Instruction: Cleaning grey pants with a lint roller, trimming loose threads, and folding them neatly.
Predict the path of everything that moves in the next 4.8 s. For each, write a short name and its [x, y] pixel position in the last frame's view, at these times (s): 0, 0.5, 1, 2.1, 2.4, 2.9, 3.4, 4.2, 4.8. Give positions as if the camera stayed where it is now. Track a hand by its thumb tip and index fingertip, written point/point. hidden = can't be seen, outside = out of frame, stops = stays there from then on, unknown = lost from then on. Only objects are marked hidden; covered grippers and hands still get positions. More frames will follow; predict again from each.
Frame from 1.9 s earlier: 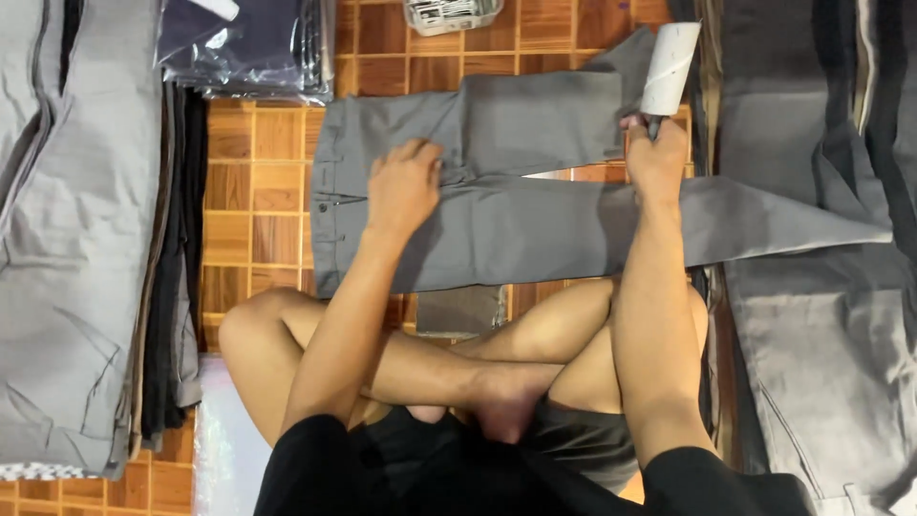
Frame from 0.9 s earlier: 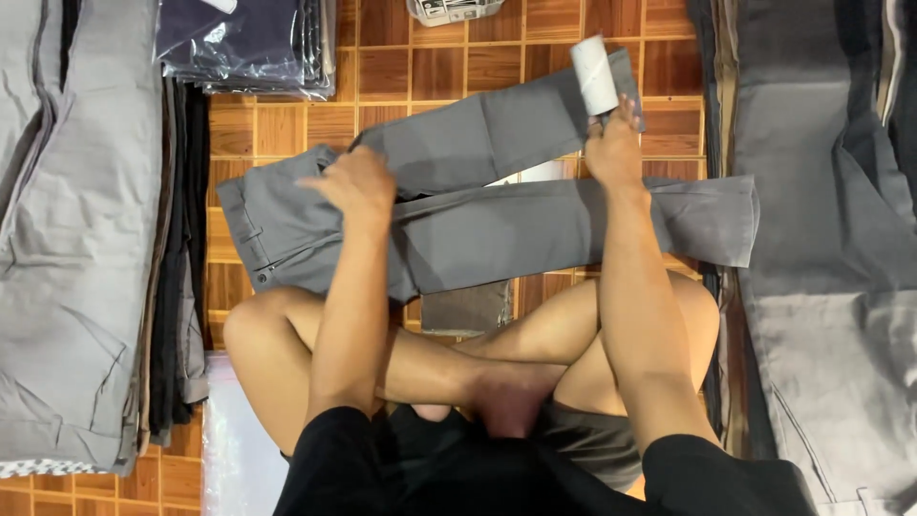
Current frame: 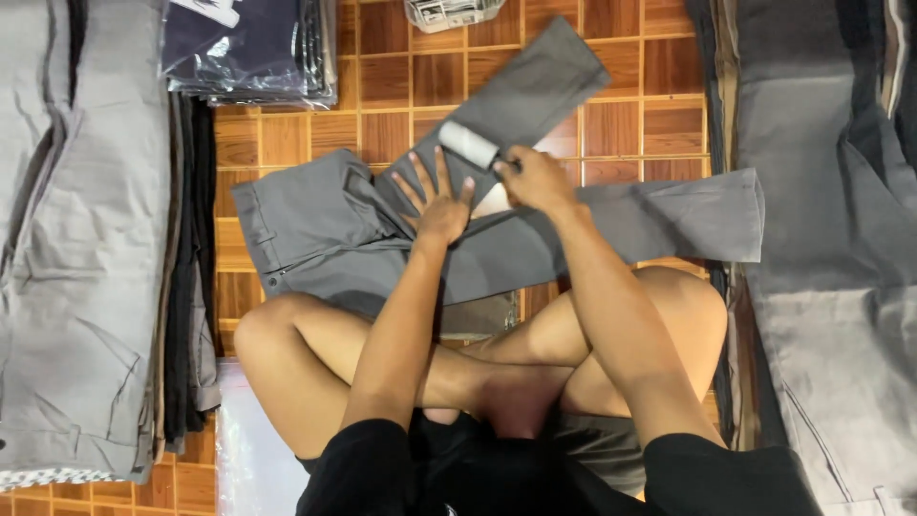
grey pants: [407, 236] [407, 236] [407, 236] [407, 236] [407, 236] [407, 236] [407, 236] [428, 185] [394, 230]
white lint roller: [477, 149] [485, 160] [576, 102] [618, 86] [477, 167] [532, 133] [680, 78] [649, 62] [580, 59]
left hand: [468, 179]/[437, 151] [484, 202]/[440, 164] [479, 204]/[430, 167] [479, 202]/[428, 160] [481, 203]/[430, 162] [480, 202]/[430, 161] [481, 197]/[434, 155] [524, 63]/[525, 58] [379, 208]/[351, 183]
right hand: [502, 170]/[508, 168] [517, 184]/[517, 184] [587, 141]/[588, 140] [610, 129]/[607, 130] [521, 176]/[518, 184] [567, 162]/[565, 168] [670, 134]/[663, 133] [646, 113]/[641, 114] [596, 98]/[595, 96]

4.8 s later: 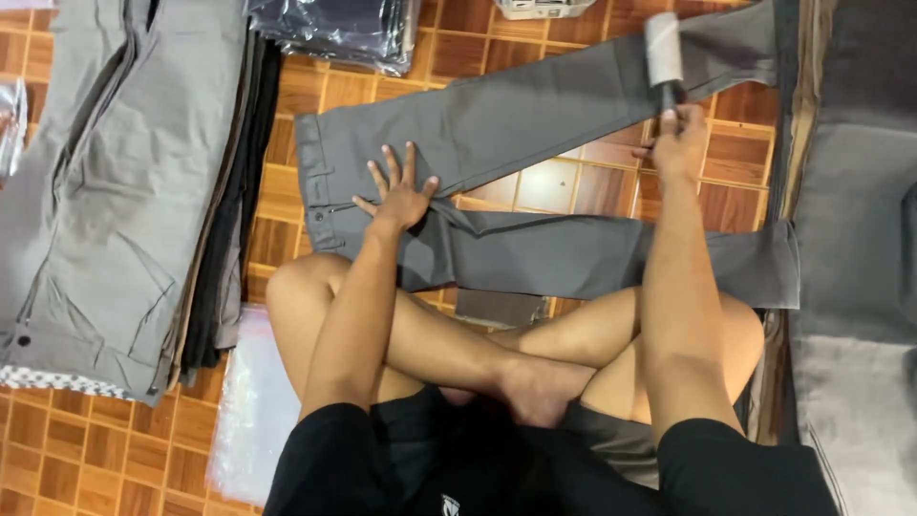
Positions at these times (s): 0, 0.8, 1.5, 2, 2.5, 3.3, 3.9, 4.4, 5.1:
grey pants: [451, 193] [451, 193] [451, 193] [451, 193] [451, 193] [451, 193] [451, 193] [481, 212] [559, 243]
white lint roller: [665, 64] [624, 126] [616, 89] [509, 168] [467, 168] [496, 120] [497, 185] [668, 81] [690, 80]
left hand: [432, 177]/[408, 147] [456, 189]/[429, 130] [465, 208]/[423, 133] [460, 205]/[419, 130] [460, 205]/[420, 129] [461, 207]/[420, 129] [464, 205]/[422, 128] [530, 156]/[538, 133] [600, 161]/[610, 149]
right hand: [673, 107]/[671, 105] [628, 175]/[639, 171] [615, 140]/[622, 146] [549, 227]/[553, 203] [500, 218]/[511, 206] [521, 160]/[535, 167] [538, 220]/[537, 219] [662, 139]/[660, 145] [684, 137]/[671, 150]

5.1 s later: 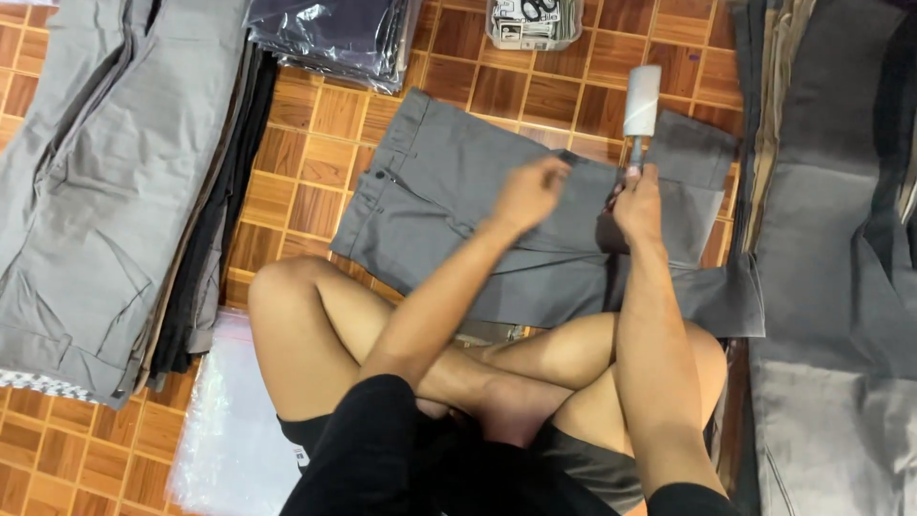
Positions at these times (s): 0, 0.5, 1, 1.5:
grey pants: [516, 251] [504, 248] [488, 235] [498, 237]
white lint roller: [640, 115] [645, 123] [599, 108] [603, 111]
left hand: [559, 181]/[568, 171] [412, 184]/[381, 171] [390, 123]/[388, 128] [387, 179]/[388, 181]
right hand: [635, 165]/[626, 177] [629, 173]/[651, 174] [590, 160]/[584, 167] [596, 164]/[600, 170]

